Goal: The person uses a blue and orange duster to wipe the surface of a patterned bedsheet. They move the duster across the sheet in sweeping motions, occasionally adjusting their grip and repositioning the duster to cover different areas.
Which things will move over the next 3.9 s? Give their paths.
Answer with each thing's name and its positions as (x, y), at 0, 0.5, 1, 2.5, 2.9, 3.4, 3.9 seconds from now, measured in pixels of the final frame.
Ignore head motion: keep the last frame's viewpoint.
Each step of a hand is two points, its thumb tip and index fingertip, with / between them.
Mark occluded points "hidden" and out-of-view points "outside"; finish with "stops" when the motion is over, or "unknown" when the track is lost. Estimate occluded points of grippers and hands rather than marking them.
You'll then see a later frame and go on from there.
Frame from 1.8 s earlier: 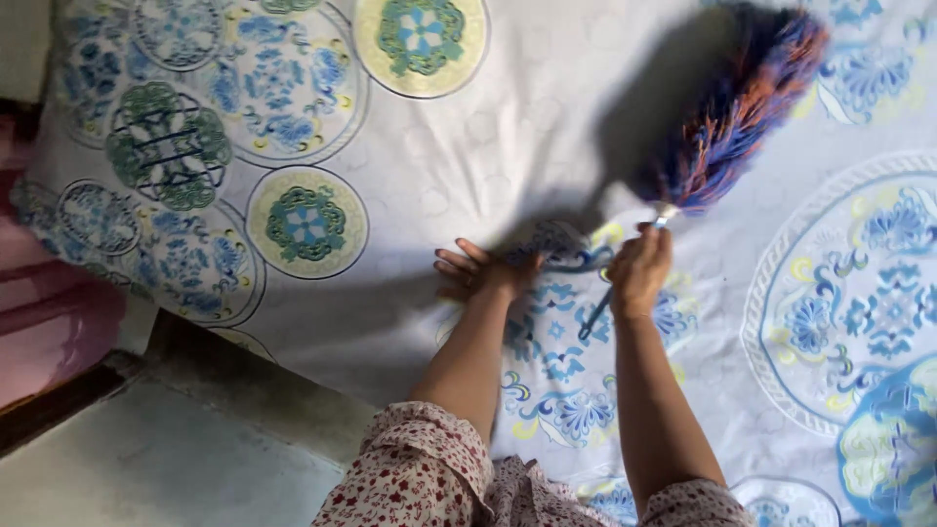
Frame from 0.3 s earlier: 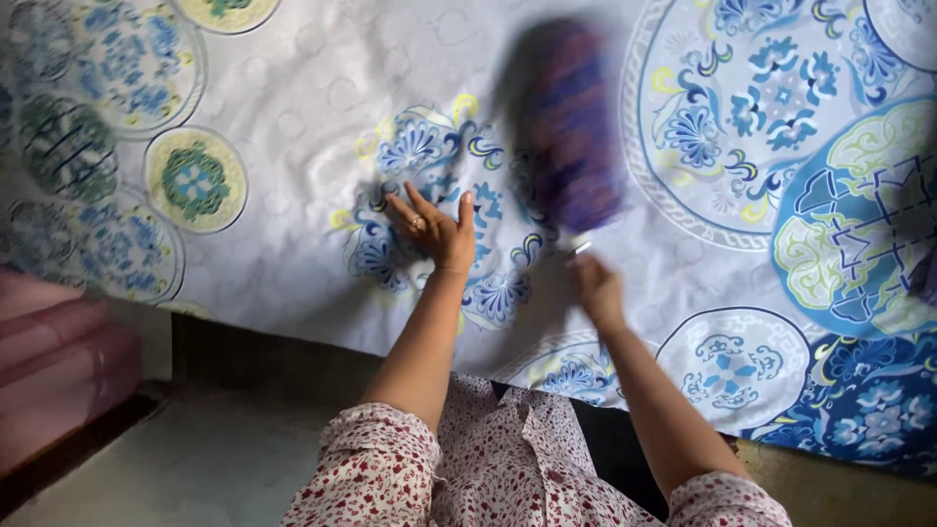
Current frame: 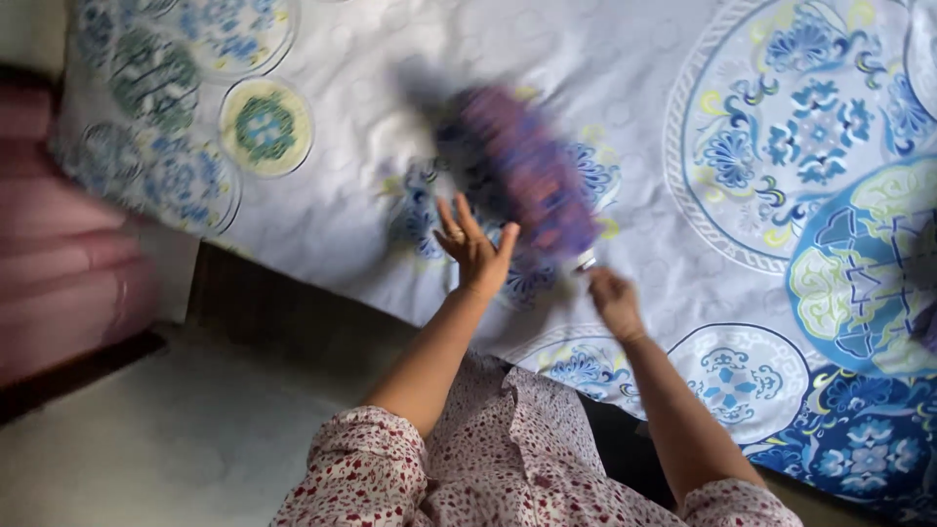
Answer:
blue and orange duster: (536, 190) (489, 217) (614, 166) (480, 161) (464, 159) (402, 178) (541, 93)
left hand: (517, 230)/(459, 196) (507, 319)/(498, 272) (491, 273)/(456, 229) (456, 289)/(433, 253) (454, 295)/(439, 255) (431, 238)/(414, 232) (409, 226)/(381, 182)
right hand: (588, 274)/(581, 280) (534, 285)/(536, 283) (607, 256)/(606, 265) (505, 234)/(512, 247) (510, 213)/(521, 227) (467, 226)/(477, 232) (517, 201)/(519, 202)

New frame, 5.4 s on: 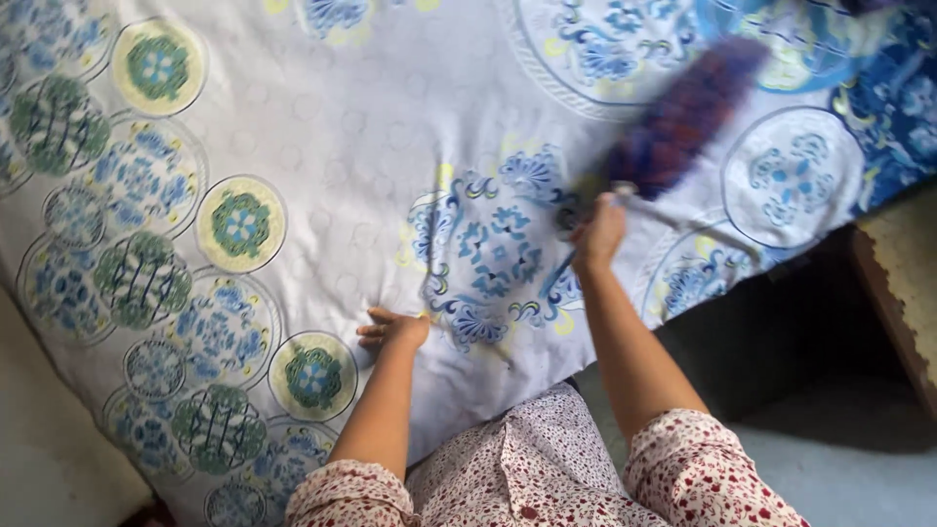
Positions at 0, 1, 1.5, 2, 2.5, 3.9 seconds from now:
blue and orange duster: (671, 135) (594, 225) (773, 257) (764, 248) (717, 197) outside
left hand: (424, 316)/(369, 313) (565, 282)/(561, 240) (576, 289)/(569, 231) (579, 284)/(573, 223) (579, 283)/(570, 221) (630, 215)/(615, 204)
right hand: (607, 198)/(594, 212) (608, 307)/(594, 326) (715, 330)/(696, 343) (741, 327)/(727, 333) (726, 289)/(706, 301) (891, 245)/(850, 262)

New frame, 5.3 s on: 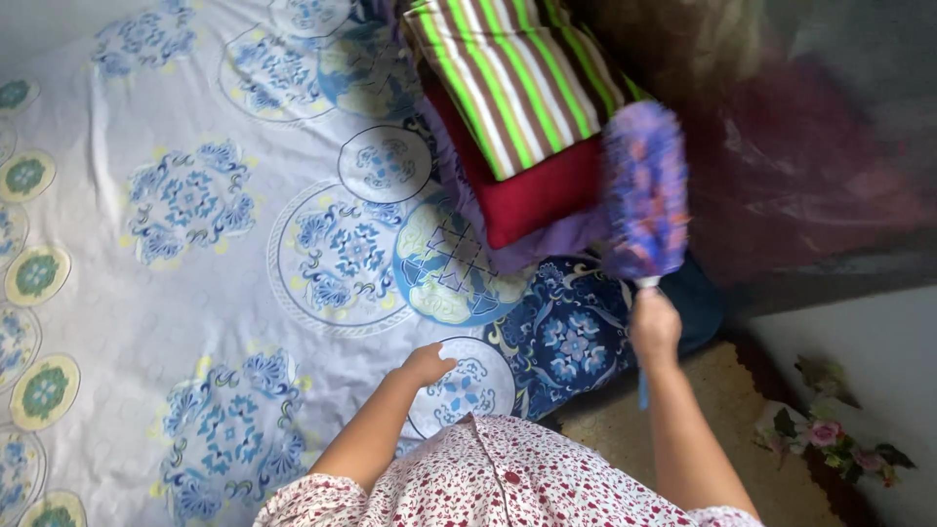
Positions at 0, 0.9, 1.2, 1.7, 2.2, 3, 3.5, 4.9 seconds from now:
blue and orange duster: (646, 209) (831, 145) (789, 150) (846, 152) (934, 156) outside outside (794, 108)
left hand: (457, 359)/(441, 344) (619, 321)/(605, 297) (695, 326)/(690, 309) (700, 304)/(699, 327) (714, 278)/(711, 301) (724, 265)/(719, 287) (722, 266)/(716, 287) (634, 255)/(626, 272)
right hand: (643, 290)/(637, 308) (762, 239)/(736, 251) (742, 241)/(715, 253) (776, 236)/(744, 247) (816, 217)/(779, 225) (829, 205)/(791, 212) (832, 208)/(792, 215) (694, 194)/(667, 208)

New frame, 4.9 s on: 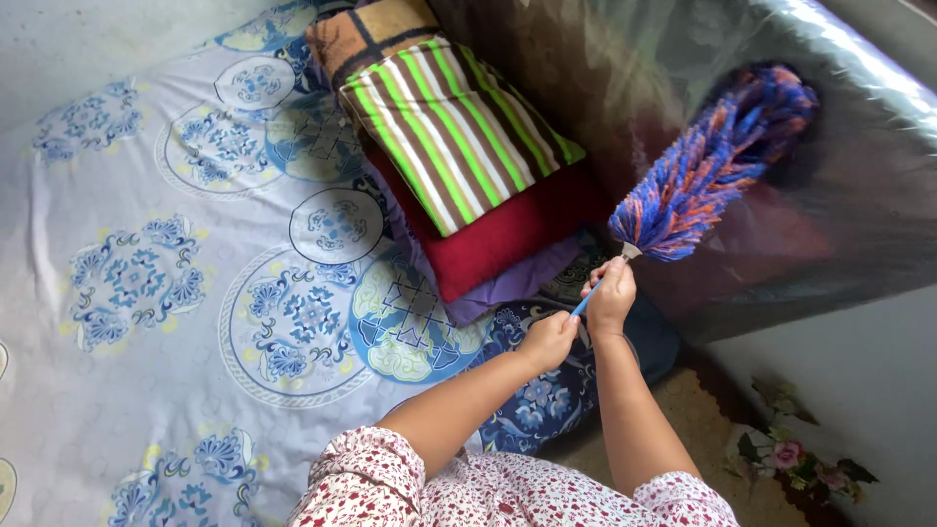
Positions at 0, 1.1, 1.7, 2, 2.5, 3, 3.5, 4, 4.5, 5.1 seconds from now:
blue and orange duster: (691, 181) (652, 140) (664, 125) (674, 115) (615, 122) (617, 101) (617, 85) (593, 101) (582, 110) (624, 84)
left hand: (577, 317)/(573, 334) (593, 294)/(599, 315) (592, 284)/(594, 309) (594, 272)/(595, 297) (574, 260)/(586, 279) (571, 246)/(583, 263) (571, 234)/(584, 252) (567, 230)/(581, 246) (562, 227)/(577, 241) (579, 229)/(592, 242)
right hand: (620, 258)/(600, 272) (619, 222)/(600, 239) (623, 213)/(603, 229) (628, 202)/(608, 219) (595, 191)/(581, 210) (593, 174)/(578, 192) (593, 160)/(577, 180) (584, 161)/(569, 181) (574, 161)/(562, 182) (602, 150)/(586, 163)

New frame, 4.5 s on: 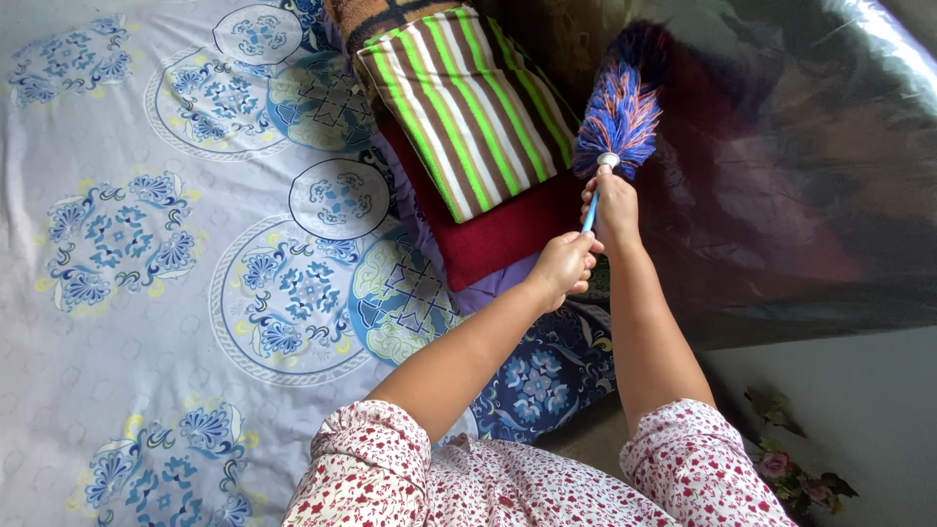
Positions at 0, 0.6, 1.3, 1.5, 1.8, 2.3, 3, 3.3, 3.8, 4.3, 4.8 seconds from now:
blue and orange duster: (622, 111) (673, 89) (751, 145) (774, 168) (809, 201) (841, 244) (837, 287) (812, 266) (782, 230) (757, 203) (724, 172)
left hand: (588, 233)/(602, 249) (604, 236)/(616, 250) (606, 295)/(608, 297) (605, 307)/(607, 308) (608, 322)/(610, 321) (616, 341)/(619, 337) (611, 353)/(611, 350) (597, 341)/(598, 337) (581, 321)/(583, 320) (570, 306)/(572, 304) (567, 293)/(569, 297)
right hand: (605, 164)/(590, 184) (639, 156)/(620, 168) (683, 226)/(658, 230) (692, 246)/(665, 250) (708, 272)/(678, 273) (727, 302)/(695, 302) (717, 326)/(687, 324) (699, 308)/(671, 308) (677, 279)/(650, 282) (661, 254)/(634, 261) (648, 230)/(621, 242)

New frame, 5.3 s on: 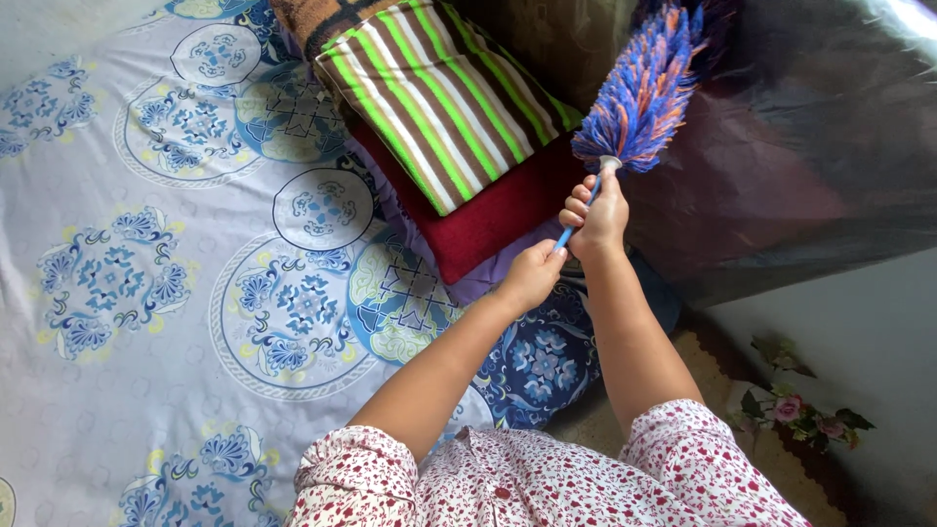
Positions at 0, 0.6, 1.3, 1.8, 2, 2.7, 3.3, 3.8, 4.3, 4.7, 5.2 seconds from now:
blue and orange duster: (644, 97) (696, 121) (632, 96) (701, 100) (741, 116) (772, 146) (685, 101) (630, 77) (524, 143) (430, 213) (440, 196)
left hand: (562, 252)/(567, 262) (559, 264)/(565, 264) (559, 245)/(563, 253) (579, 261)/(583, 262) (590, 269)/(594, 268) (586, 277)/(590, 275) (558, 257)/(563, 257) (538, 235)/(545, 237) (486, 246)/(471, 224) (469, 273)/(458, 269) (396, 304)/(367, 290)
right hand: (610, 166)/(592, 184) (631, 192)/(607, 206) (603, 161)/(587, 178) (646, 177)/(623, 193) (671, 193)/(645, 206) (675, 216)/(650, 226) (622, 178)/(600, 193) (587, 146)/(567, 165) (533, 210)/(519, 228) (482, 272)/(480, 286) (476, 269)/(470, 266)

